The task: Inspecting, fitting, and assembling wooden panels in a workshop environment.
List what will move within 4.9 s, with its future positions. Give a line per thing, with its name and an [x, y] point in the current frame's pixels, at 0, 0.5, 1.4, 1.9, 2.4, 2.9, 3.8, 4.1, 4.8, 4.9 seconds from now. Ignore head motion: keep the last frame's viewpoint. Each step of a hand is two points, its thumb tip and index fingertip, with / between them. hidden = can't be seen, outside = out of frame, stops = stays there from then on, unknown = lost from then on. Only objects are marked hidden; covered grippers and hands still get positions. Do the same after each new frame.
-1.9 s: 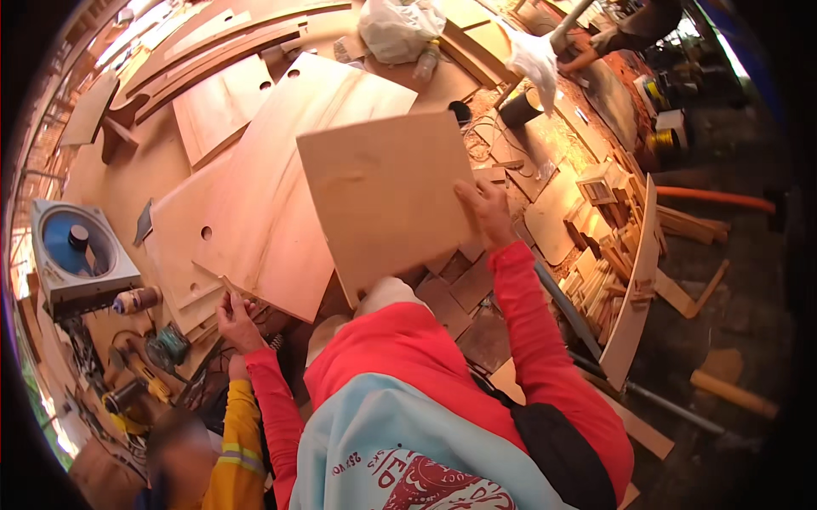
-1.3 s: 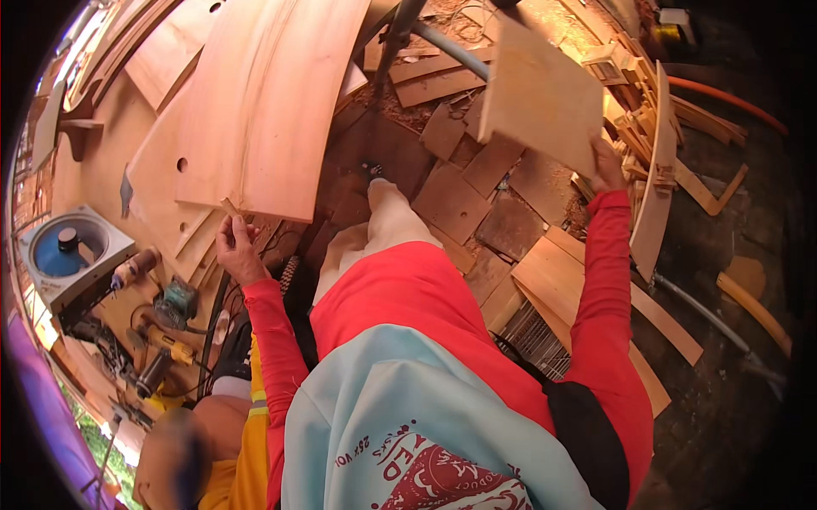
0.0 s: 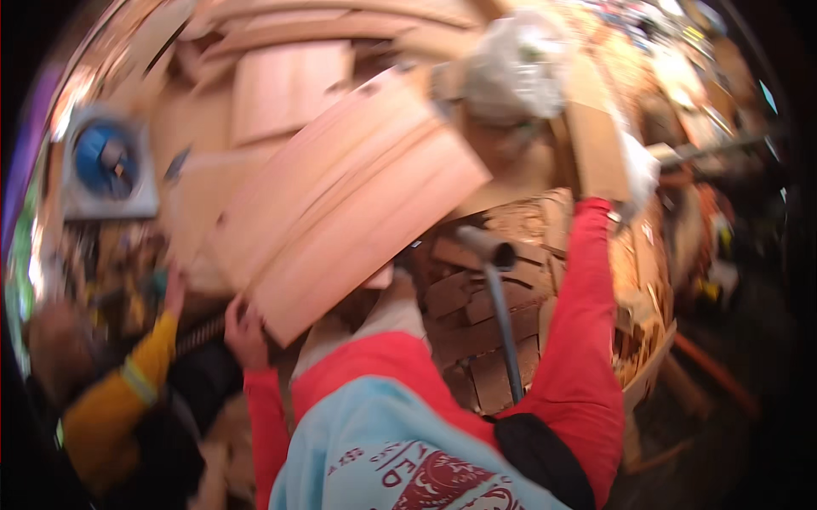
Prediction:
large wooden panel with two round recesses: [342, 198] [342, 198] [339, 199] [336, 198] [339, 198] [328, 208] stops
small flat wooden stick: [245, 301] [261, 334] [261, 340] [255, 332] [229, 291] [240, 274] [242, 283] [242, 290] [246, 305] [246, 298]
left hand: [253, 307]/[244, 295] [264, 340]/[263, 336] [266, 347]/[266, 341] [257, 339]/[259, 330] [229, 298]/[230, 292] [236, 281]/[236, 275] [242, 291]/[236, 290] [243, 298]/[237, 299] [256, 309]/[253, 317] [256, 303]/[253, 311]
right hand: [603, 169]/[602, 173] [600, 194]/[591, 199] [434, 207]/[428, 205] [430, 200]/[424, 199] [428, 215]/[440, 215] [352, 257]/[359, 251] [352, 271]/[353, 261] [354, 270]/[354, 260] [355, 263]/[357, 255] [354, 262]/[356, 255]

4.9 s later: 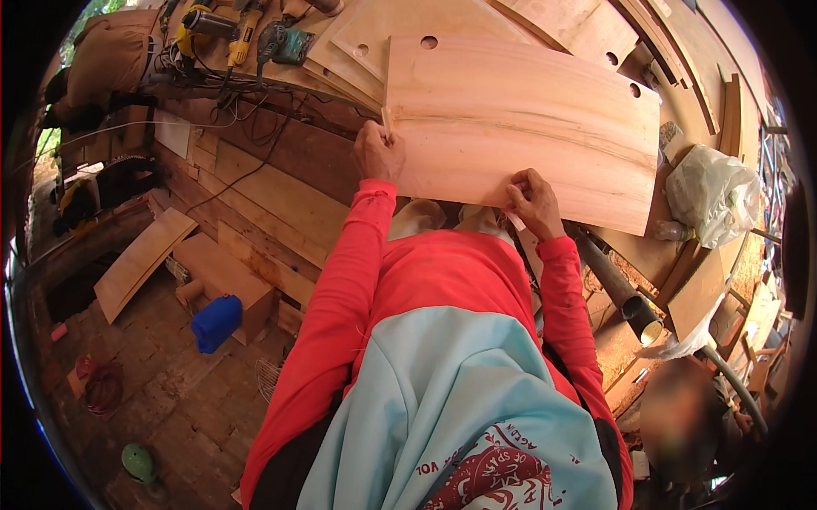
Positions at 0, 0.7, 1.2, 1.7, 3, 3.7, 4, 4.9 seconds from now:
small flat wooden stick: [387, 122] [418, 120] [345, 139] [381, 130] [386, 139] [385, 133] [387, 128] [373, 122]
left hand: [391, 135]/[381, 139] [417, 132]/[408, 130] [342, 145]/[342, 150] [383, 139]/[378, 130] [391, 150]/[387, 141] [383, 145]/[379, 133] [383, 136]/[378, 123] [375, 133]/[372, 116]
right hand: [510, 189]/[515, 185] [512, 188]/[517, 184] [517, 187]/[520, 183] [524, 188]/[538, 186] [516, 181]/[535, 177] stops

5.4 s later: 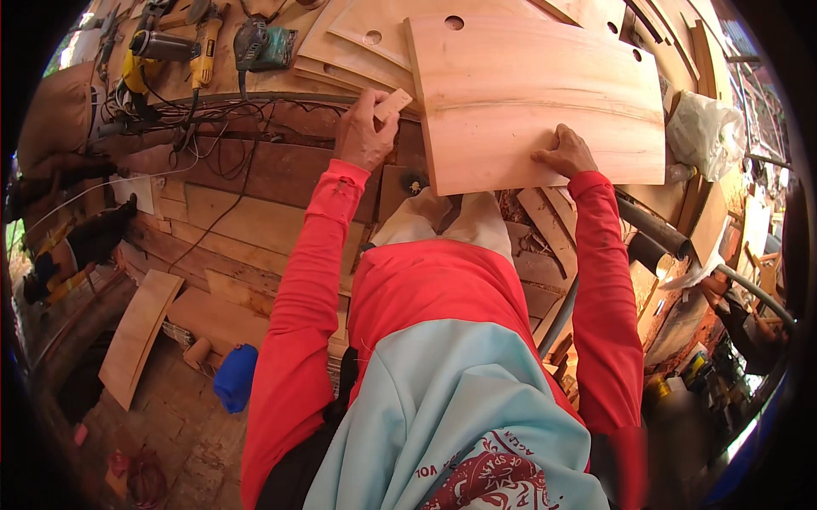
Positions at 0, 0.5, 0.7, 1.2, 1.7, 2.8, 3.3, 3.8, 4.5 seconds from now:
small flat wooden stick: [393, 105] [410, 104] [412, 110] [415, 138] [416, 137] [423, 134] [422, 128] [407, 135] [411, 102]
left hand: [393, 113]/[385, 100] [410, 109]/[398, 107] [415, 114]/[403, 113] [419, 138]/[407, 138] [415, 141]/[408, 135] [427, 139]/[416, 139] [425, 136]/[415, 136] [410, 139]/[403, 140] [412, 111]/[403, 114]
right hand: [536, 156]/[557, 146] [514, 154]/[536, 142] [483, 157]/[507, 134] stops

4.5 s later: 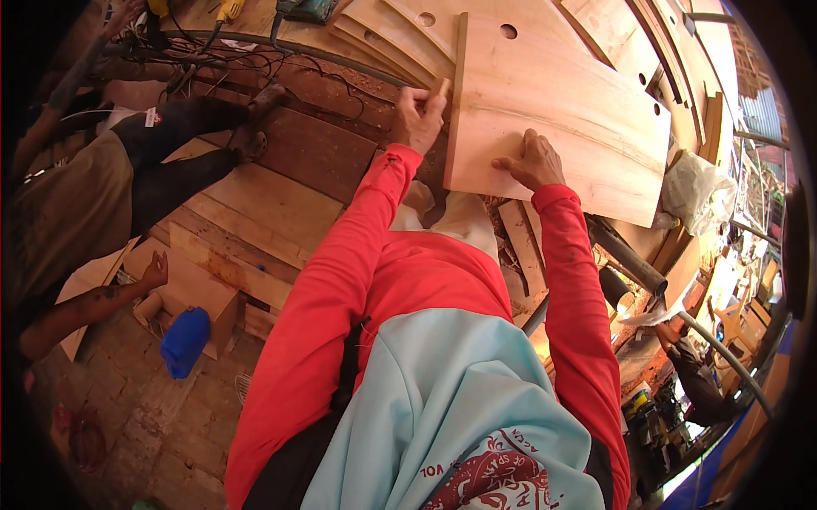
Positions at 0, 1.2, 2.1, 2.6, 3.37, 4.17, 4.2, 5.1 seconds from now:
large wooden panel with two round recesses: [567, 119] [567, 119] [566, 135] [566, 130] [626, 148] [576, 63] [573, 65] [526, 124]
small flat wooden stick: [442, 92] [434, 117] [429, 162] [439, 174] [650, 105] hidden hidden outside
left hand: [441, 101]/[429, 102] [436, 123]/[422, 121] [422, 161]/[428, 158] [440, 168]/[442, 165] [646, 113]/[647, 86] unknown
right hand: [497, 162]/[525, 145] [493, 162]/[522, 143] [598, 212]/[603, 216] [607, 200]/[602, 200] [704, 223]/[694, 202] [665, 169]/[654, 162] [666, 172]/[652, 168] [644, 193]/[629, 205]

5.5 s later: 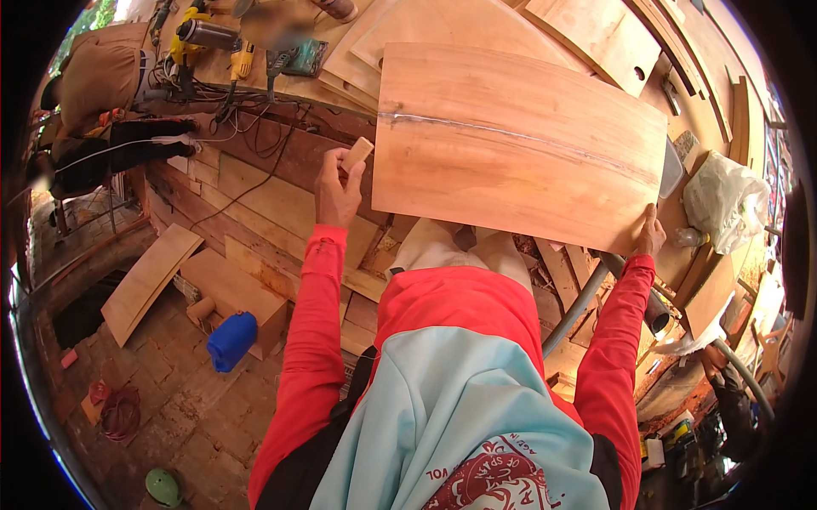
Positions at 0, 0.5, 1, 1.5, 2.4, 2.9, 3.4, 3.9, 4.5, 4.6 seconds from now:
small square plywood sheet: [710, 296] [710, 296] [710, 296] [710, 296] [709, 298] [729, 328] [707, 298] [435, 191] [355, 167] [346, 165]
small flat wooden stick: [357, 154] [352, 164] [384, 161] [336, 128] [427, 135] [371, 122] [329, 114] [397, 185] [356, 146] [345, 139]
left hand: [359, 161]/[349, 157] [352, 172]/[354, 171] [377, 169]/[382, 170] [339, 136]/[342, 134] [422, 141]/[424, 138] [376, 131]/[371, 123] [327, 126]/[330, 118] [375, 192]/[388, 182] [344, 150]/[352, 154] [332, 143]/[340, 147]
right hand: [650, 203]/[641, 221] [565, 199]/[579, 186] [509, 273]/[515, 268] [586, 348]/[582, 350] [681, 301]/[678, 293] [690, 353]/[692, 341] [639, 398]/[657, 370] [450, 274]/[459, 251] [405, 233]/[417, 216] [395, 226]/[411, 211]

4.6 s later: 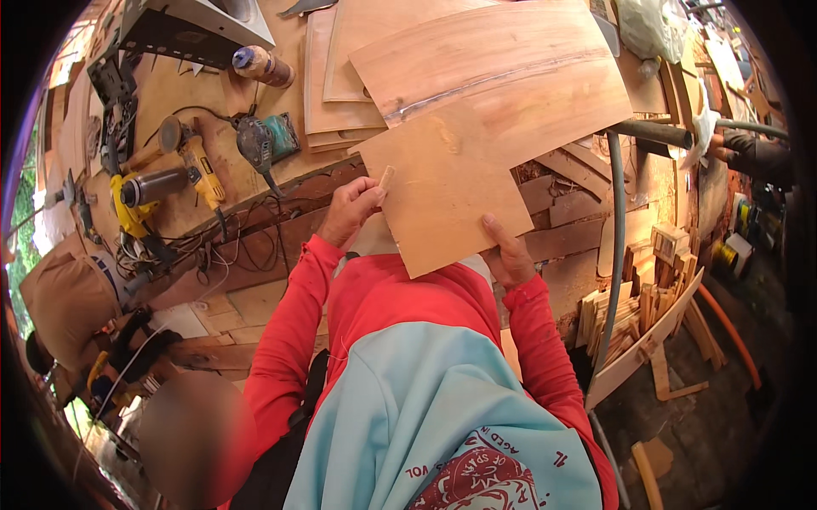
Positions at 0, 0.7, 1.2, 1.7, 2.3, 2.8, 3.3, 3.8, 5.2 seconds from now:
small square plywood sheet: [446, 187] [428, 188] [426, 185] [425, 186] [427, 186] [464, 192] [507, 192] [517, 196] [525, 211]
small flat wooden stick: [386, 180] [414, 147] [404, 131] [403, 122] [388, 126] [372, 124] [387, 116] [361, 122] [384, 117]
left hand: [378, 190]/[385, 190] [404, 157]/[399, 143] [395, 143]/[391, 130] [395, 133]/[392, 120] [381, 138]/[378, 126] [367, 136]/[364, 119] [380, 129]/[377, 112] [355, 134]/[353, 117] [379, 128]/[376, 112]
right hand: [489, 216]/[485, 198] [461, 219]/[455, 198] [456, 222]/[452, 202] [459, 221]/[455, 202] [460, 224]/[457, 205] [502, 237]/[498, 216] [533, 242]/[530, 223] [535, 246]/[536, 227] [533, 260]/[533, 241]

